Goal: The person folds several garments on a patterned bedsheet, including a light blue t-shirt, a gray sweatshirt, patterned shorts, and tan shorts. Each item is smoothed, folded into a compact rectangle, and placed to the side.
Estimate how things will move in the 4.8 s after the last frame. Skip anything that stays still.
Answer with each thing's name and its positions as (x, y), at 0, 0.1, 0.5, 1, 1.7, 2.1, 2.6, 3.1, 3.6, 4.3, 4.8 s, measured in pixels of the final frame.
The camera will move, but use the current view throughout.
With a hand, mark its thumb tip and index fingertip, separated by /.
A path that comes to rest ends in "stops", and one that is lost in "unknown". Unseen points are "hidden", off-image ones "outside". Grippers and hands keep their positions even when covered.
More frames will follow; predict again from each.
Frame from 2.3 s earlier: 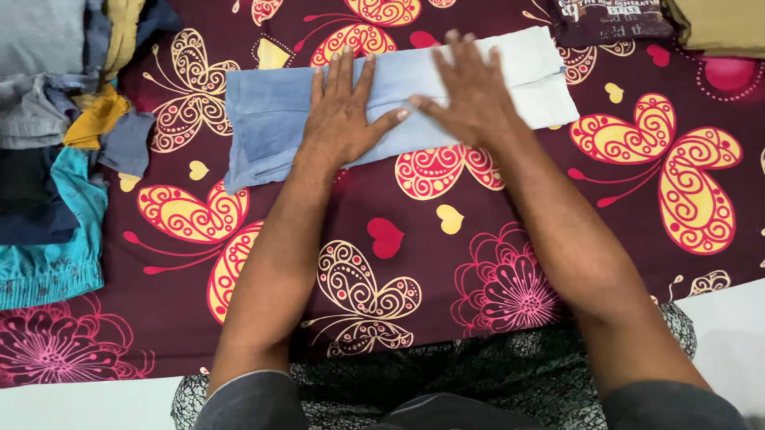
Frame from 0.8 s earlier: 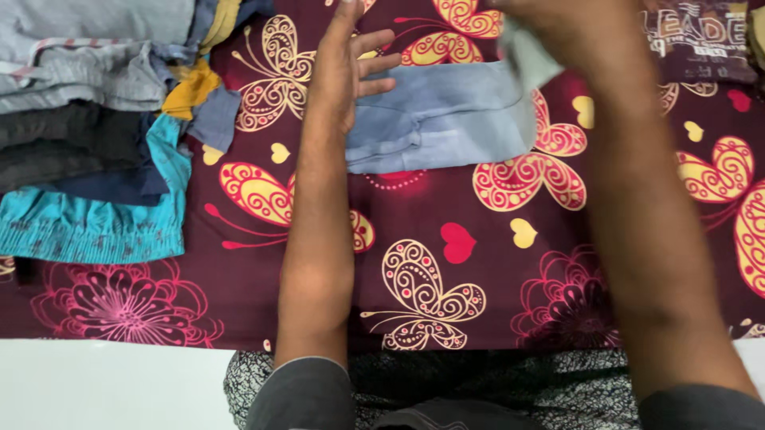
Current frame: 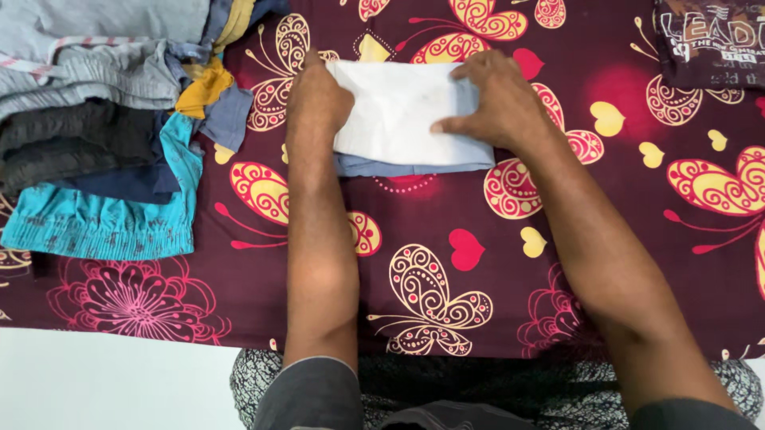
light blue and white ombre t-shirt: (404, 117) (403, 119) (405, 117) (436, 109) (432, 113) (440, 112) (445, 105) (446, 106) (447, 105) (441, 115) (441, 115)
left hand: (333, 95)/(303, 50) (332, 104)/(302, 54) (353, 109)/(312, 66) (388, 70)/(351, 19) (395, 49)/(346, 1) (406, 69)/(371, 27) (399, 42)/(378, 13) (401, 46)/(382, 12) (403, 46)/(388, 15) (432, 81)/(386, 48) (436, 98)/(416, 58)
right hand: (439, 130)/(460, 74) (441, 144)/(458, 80) (456, 91)/(490, 53) (495, 108)/(512, 96) (480, 111)/(490, 115) (464, 60)/(479, 52) (490, 33)/(508, 24) (481, 73)/(491, 67) (492, 75)/(505, 58) (436, 93)/(488, 42) (430, 82)/(467, 43)

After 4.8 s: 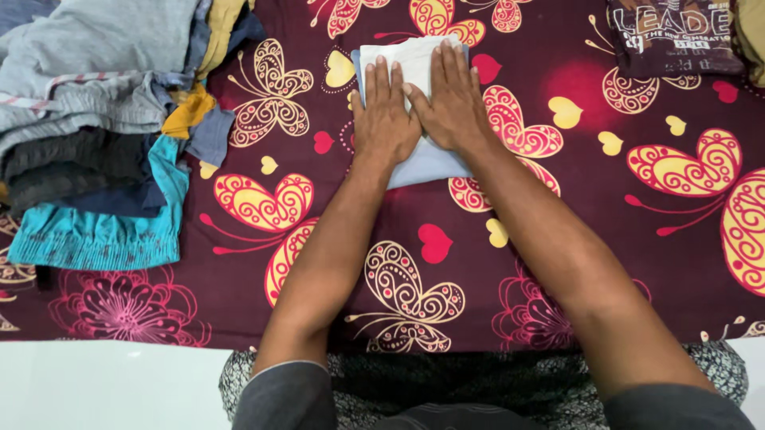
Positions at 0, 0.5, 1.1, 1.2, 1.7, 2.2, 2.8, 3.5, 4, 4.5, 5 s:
light blue and white ombre t-shirt: (416, 113) (416, 113) (409, 110) (413, 107) (508, 70) (448, 95) (445, 99) (439, 92) (443, 94) (427, 110) (427, 110)
left hand: (416, 104)/(394, 66) (403, 101)/(369, 64) (351, 58)/(315, 42) (333, 49)/(306, 39) (304, 37)/(313, 36) (383, 55)/(361, 48) (392, 49)/(368, 45) (386, 31)/(373, 40) (398, 52)/(393, 40) (412, 87)/(367, 62) (431, 108)/(405, 68)
right hand: (407, 89)/(442, 48) (443, 91)/(485, 41) (427, 101)/(476, 67) (427, 106)/(463, 87) (526, 23)/(521, 9) (380, 133)/(395, 84) (486, 22)/outside (481, 22)/(481, 11) (466, 30)/(494, 14) (451, 87)/(480, 52) (425, 102)/(464, 60)

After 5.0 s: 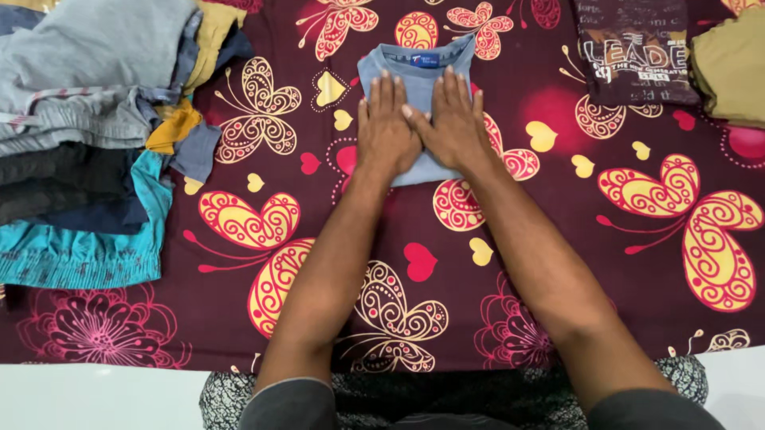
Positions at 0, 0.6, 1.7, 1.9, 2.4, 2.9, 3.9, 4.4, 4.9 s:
light blue and white ombre t-shirt: (420, 107) (420, 107) (420, 107) (420, 107) (420, 107) (420, 107) (423, 109) (462, 89) (647, 38)
left hand: (417, 115)/(392, 78) (404, 98)/(381, 65) (407, 97)/(402, 56) (406, 93)/(389, 57) (410, 110)/(393, 69) (405, 101)/(377, 67) (395, 99)/(372, 94) (421, 81)/(411, 54) (608, 49)/outside
right hand: (411, 108)/(447, 73) (406, 97)/(435, 60) (418, 95)/(413, 50) (414, 90)/(433, 50) (402, 103)/(431, 63) (406, 92)/(436, 57) (436, 94)/(453, 73) (469, 70)/(478, 37) (628, 24)/outside

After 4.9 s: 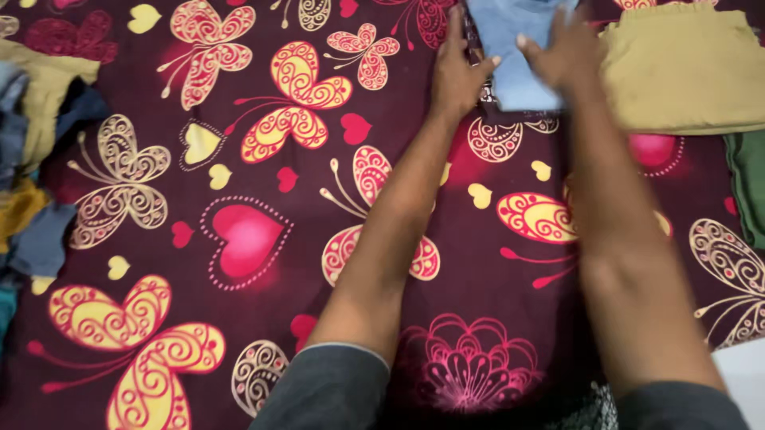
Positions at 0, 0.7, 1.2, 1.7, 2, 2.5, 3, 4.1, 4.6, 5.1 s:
light gray drawstring shorts: (7, 102) (7, 102) (7, 102) (7, 102) outside outside outside (358, 99) (339, 117) (362, 1)
left hand: (504, 54)/outside (501, 52)/(490, 11) (299, 121)/(251, 80) (4, 139)/outside outside outside (10, 139)/(4, 147) (220, 123)/(199, 91) (275, 144)/(274, 158) outside
right hand: (521, 24)/outside (504, 46)/(521, 4) (415, 53)/(459, 19) (179, 169)/(188, 107) (139, 180)/(141, 121) (134, 171)/(139, 149) (91, 137)/(69, 150) (446, 99)/(418, 68) (398, 132)/(388, 120) (432, 0)/outside

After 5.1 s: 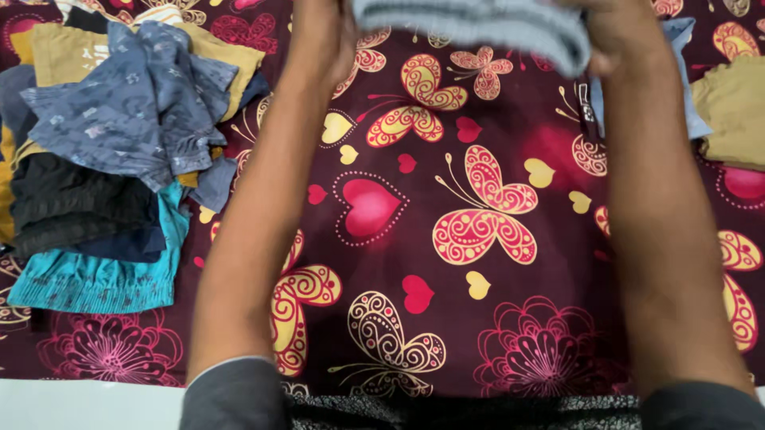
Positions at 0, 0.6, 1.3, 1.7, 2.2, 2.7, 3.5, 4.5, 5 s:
light gray drawstring shorts: (472, 24) (434, 118) (434, 116) (433, 118) (433, 118) (433, 117) (431, 118) (434, 134) (434, 132)
left hand: outside (356, 146)/(363, 144) (359, 147)/(366, 145) (360, 149)/(368, 146) (360, 149)/(368, 145) (360, 149)/(369, 145) (361, 150)/(369, 146) (354, 164)/(346, 175) (342, 90)/(315, 95)
right hand: (550, 26)/(536, 8) (486, 157)/(482, 133) (487, 158)/(485, 136) (487, 159)/(486, 138) (486, 158)/(486, 138) (486, 157)/(484, 136) (486, 158)/(486, 139) (517, 167)/(524, 147) (389, 237)/(387, 184)

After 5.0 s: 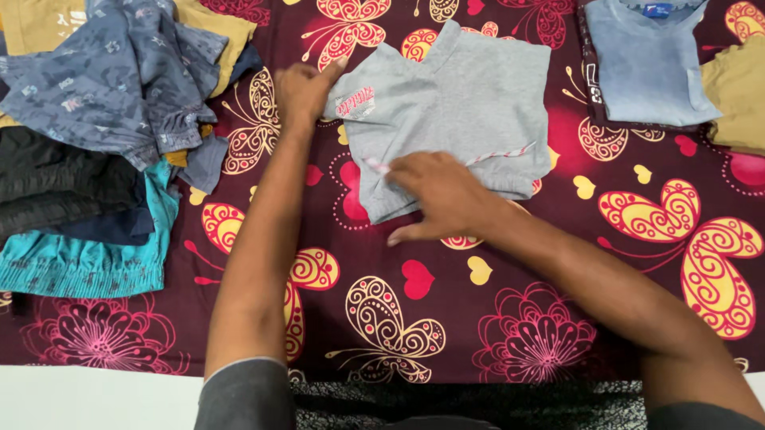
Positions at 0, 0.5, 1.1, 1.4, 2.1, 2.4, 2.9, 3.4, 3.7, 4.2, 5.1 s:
light gray drawstring shorts: (445, 119) (434, 117) (436, 121) (432, 106) (435, 118) (436, 118) (427, 116) (428, 118) (428, 118) (423, 116) (390, 113)
left hand: (346, 70)/(316, 75) (366, 54)/(359, 36) (431, 86)/(425, 57) (493, 178)/(476, 143) (405, 178)/(410, 169) (437, 98)/(442, 71) (413, 121)/(399, 101) (407, 122)/(400, 104) (412, 121)/(405, 101) (547, 172)/(511, 160) (418, 159)/(414, 177)
right hand: (395, 230)/(394, 174) (383, 205)/(369, 186) (459, 128)/(469, 103) (531, 71)/(538, 64) (490, 151)/(490, 143) (453, 97)/(451, 57) (434, 144)/(440, 114) (433, 150)/(439, 117) (438, 143)/(447, 112) (514, 71)/(546, 72) unknown

